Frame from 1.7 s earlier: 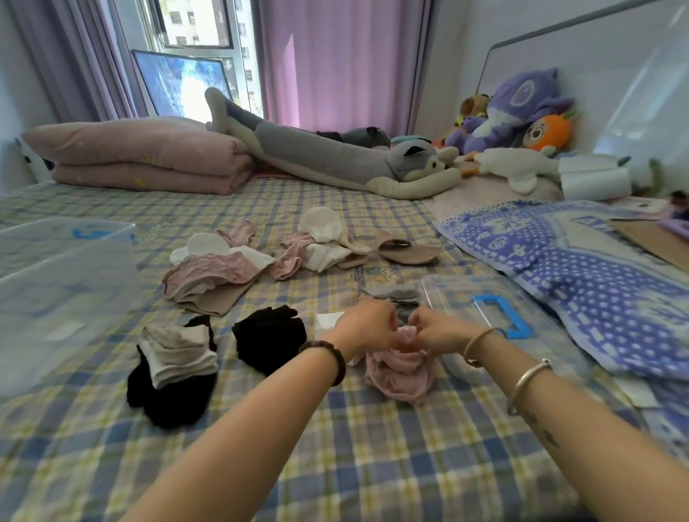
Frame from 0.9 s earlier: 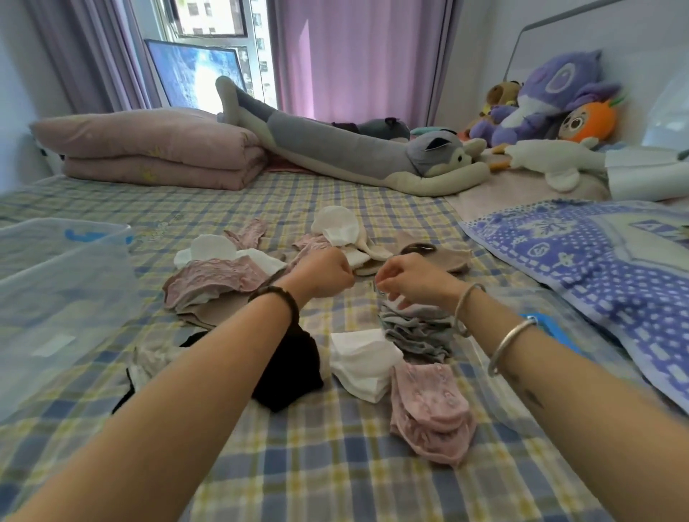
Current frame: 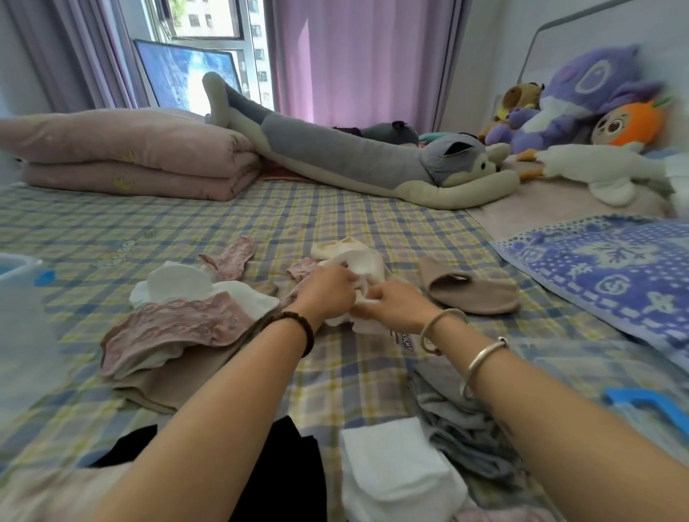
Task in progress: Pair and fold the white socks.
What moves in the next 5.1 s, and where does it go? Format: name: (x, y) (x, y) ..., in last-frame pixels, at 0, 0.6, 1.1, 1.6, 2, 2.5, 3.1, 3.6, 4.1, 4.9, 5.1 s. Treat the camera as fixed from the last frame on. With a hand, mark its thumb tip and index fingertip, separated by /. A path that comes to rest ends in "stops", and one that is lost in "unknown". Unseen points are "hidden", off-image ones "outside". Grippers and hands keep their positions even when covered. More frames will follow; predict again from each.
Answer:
white sock pair: (355, 274) (337, 290) (285, 335) (244, 326) (249, 329) (305, 329) (304, 335) (272, 384) (262, 366) (318, 363) (328, 378)
white ankle sock: hidden hidden (414, 459) (406, 465) outside stops
left hand: (349, 280)/(361, 276) (290, 221)/(294, 219) (256, 231)/(258, 223) (217, 219)/(222, 205) (245, 231)/(249, 218) (206, 219)/(224, 218) (232, 242)/(245, 242) (256, 222)/(282, 239) (248, 229)/(258, 243) (277, 266)/(235, 229) (316, 287)/(293, 263)
right hand: (345, 306)/(364, 317) (361, 223)/(351, 236) (359, 335)/(338, 277) (363, 268)/(355, 274) (281, 321)/(294, 284) (333, 282)/(323, 249) (306, 232)/(311, 218) (231, 223)/(270, 215) (296, 270)/(293, 196) (328, 243)/(335, 254) (330, 302)/(326, 247)

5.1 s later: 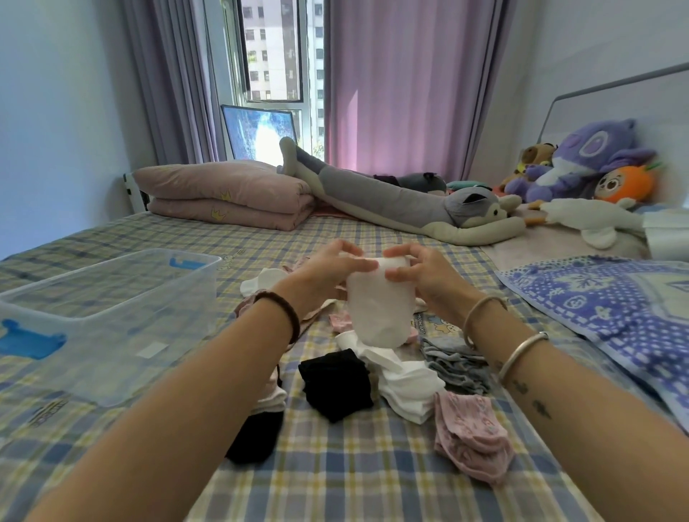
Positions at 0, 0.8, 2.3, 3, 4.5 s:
white sock pair: (380, 301) (406, 331) (407, 348) (413, 372) (413, 372)
white ankle sock: (385, 360) (385, 360) (359, 289) (360, 292) (349, 305)
left hand: (376, 267)/(366, 257) (390, 311)/(385, 323) (340, 259)/(342, 264) (349, 269)/(349, 276) (340, 287)/(340, 292)
right hand: (381, 275)/(379, 252) (421, 321)/(405, 322) (388, 298)/(382, 303) (378, 332)/(383, 332) (376, 319)/(379, 317)

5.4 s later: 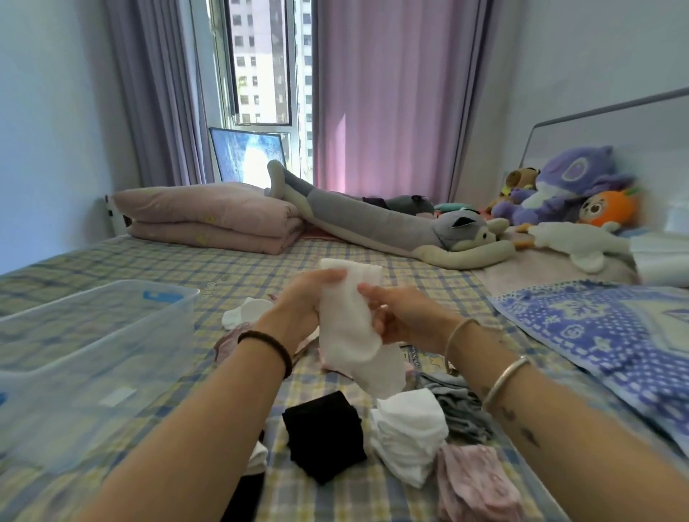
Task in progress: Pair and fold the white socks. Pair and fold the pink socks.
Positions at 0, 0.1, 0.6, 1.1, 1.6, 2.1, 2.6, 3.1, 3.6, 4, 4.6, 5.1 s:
white ankle sock: (347, 312) (351, 317) (334, 324) (356, 340) (353, 328) (374, 307) (367, 325) (374, 330) (410, 377) (406, 415) stops
white ankle sock: (379, 366) (361, 328) (370, 312) (360, 340) (357, 328) (378, 307) (369, 325) (376, 330) (411, 379) (407, 419) stops
pink patterned sock: (390, 368) (390, 368) (390, 368) (390, 368) (390, 368) (390, 368) (390, 368) (390, 368) (390, 368) (390, 368) (390, 368) (347, 371)
pink patterned sock: (230, 341) (230, 341) (230, 341) (230, 341) (230, 341) (230, 341) (230, 341) (230, 341) (230, 341) (230, 341) (230, 341) (285, 345)
left hand: (344, 277)/(349, 278) (344, 287)/(356, 276) (322, 284)/(339, 270) (360, 257)/(374, 269) (334, 273)/(364, 261) (363, 283)/(361, 294) (349, 282)/(338, 290) (361, 303)/(364, 291) (381, 350)/(385, 363) (404, 376)/(396, 381) (358, 347)/(359, 344) (280, 331)/(290, 332)
right hand: (352, 284)/(360, 309) (362, 267)/(362, 301) (379, 250)/(381, 250) (348, 267)/(357, 267) (362, 278)/(376, 270) (384, 240)/(383, 249) (378, 279)/(387, 255) (380, 318)/(377, 313) (408, 361)/(410, 362) (416, 368)/(422, 360) (370, 342)/(372, 347) (316, 354)/(323, 347)

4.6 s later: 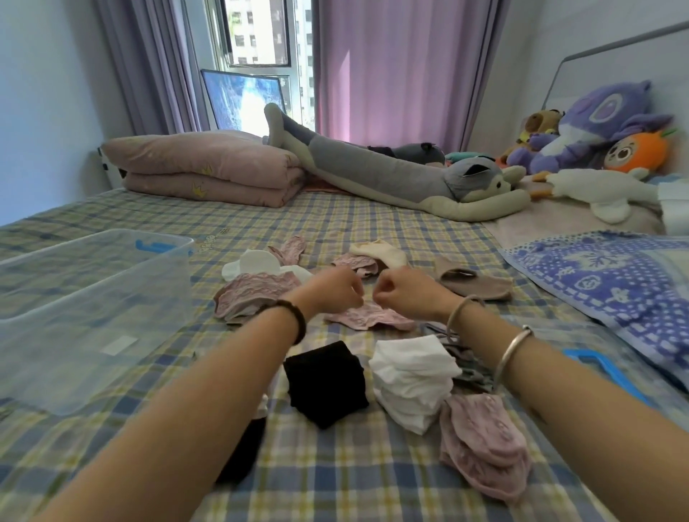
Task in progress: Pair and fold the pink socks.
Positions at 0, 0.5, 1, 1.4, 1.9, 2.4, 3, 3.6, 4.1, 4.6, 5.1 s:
pink patterned sock: (369, 317) (329, 308) (322, 282) (309, 253) (362, 253) (349, 250) (361, 262) (353, 256) (374, 289) (423, 294) (486, 413)
pink patterned sock: (254, 291) (279, 291) (293, 274) (301, 267) (323, 245) (346, 252) (355, 262) (350, 257) (371, 288) (418, 296) (482, 414)
left hand: (361, 297)/(363, 295) (281, 282)/(291, 283) (296, 275)/(288, 282) (323, 222)/(320, 213) (314, 188)/(319, 194) (340, 176)/(355, 188) (339, 214)/(362, 191) (358, 235)/(359, 243) (367, 264)/(356, 229) (418, 257)/(420, 270) (480, 368)/(451, 341)
right hand: (375, 292)/(376, 297) (318, 305)/(326, 299) (322, 273)/(322, 286) (321, 217)/(306, 206) (364, 212)/(364, 207) (367, 199)/(349, 180) (370, 202)/(373, 198) (374, 197)/(365, 217) (383, 233)/(382, 219) (441, 267)/(422, 268) (484, 403)/(479, 406)

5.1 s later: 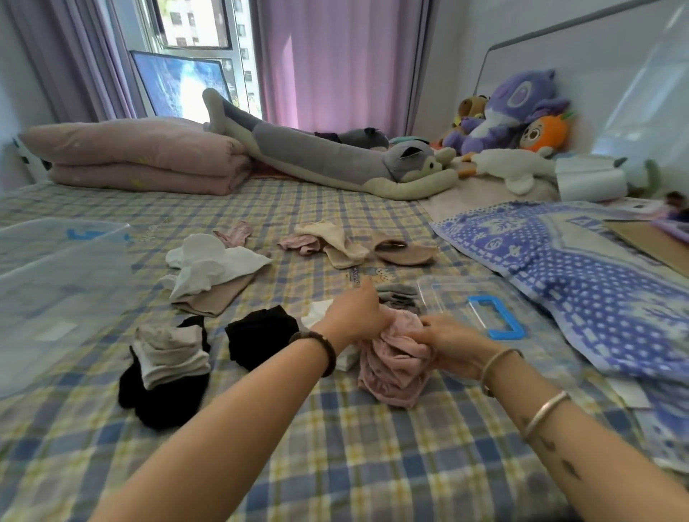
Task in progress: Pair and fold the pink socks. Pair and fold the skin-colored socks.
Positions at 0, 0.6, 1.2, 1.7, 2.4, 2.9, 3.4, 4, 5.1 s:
pink patterned sock: (396, 347) (409, 367) (412, 358) stops
pink patterned sock: (395, 350) (408, 370) (410, 360) stops
cream long sock pair: (334, 240) (334, 240) (334, 240) (334, 240) (321, 210) (257, 122) (269, 169) (260, 177) (251, 172)
left hand: (389, 311)/(370, 294) (393, 352)/(380, 347) (403, 341)/(396, 329) (317, 259)/(312, 268) (324, 224)/(318, 202) (278, 100)/(287, 110) (258, 143)/(282, 125) (267, 117)/(290, 119) (257, 154)/(268, 156)
right hand: (392, 338)/(388, 341) (389, 355)/(402, 367) (399, 326)/(402, 339) (343, 264)/(338, 267) (331, 202)/(323, 201) (297, 58)/(287, 23) (289, 92)/(292, 109) (301, 111)/(288, 124) (290, 147)/(282, 143)

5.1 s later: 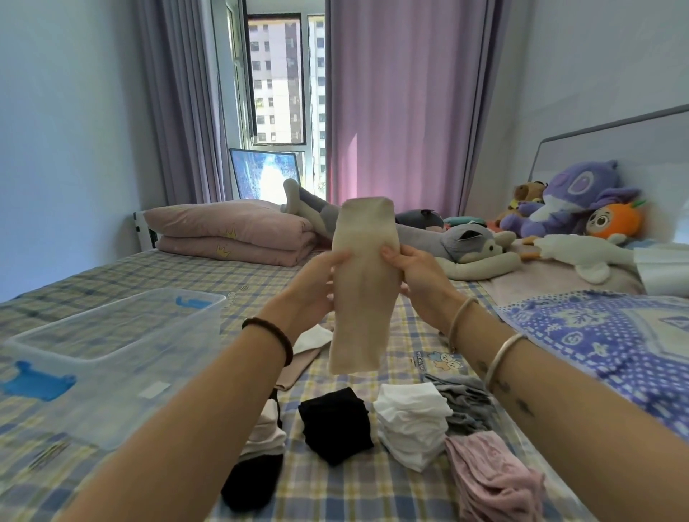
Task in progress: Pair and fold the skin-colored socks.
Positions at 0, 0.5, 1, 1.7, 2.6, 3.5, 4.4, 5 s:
cream long sock pair: (365, 282) (382, 298) (376, 303) (380, 303) (377, 317) (387, 337) (380, 360) (380, 360)
tan sock: (462, 332) (462, 332) (462, 332) (462, 332) (462, 332) (462, 332) (374, 294) (367, 292)
tan sock: (298, 367) (298, 367) (298, 367) (298, 367) (298, 367) (298, 367) (289, 353) (332, 292)
left hand: (352, 254)/(361, 255) (371, 280)/(375, 290) (353, 294)/(338, 291) (358, 270)/(365, 283) (365, 294)/(359, 295) (365, 335)/(369, 330) (309, 359)/(318, 344) (345, 238)/(350, 251)
right hand: (379, 248)/(370, 243) (394, 245)/(389, 242) (399, 248)/(396, 245) (388, 252)/(399, 224) (368, 291)/(381, 285) (408, 329)/(410, 333) (371, 287)/(370, 272) (337, 277)/(329, 268)

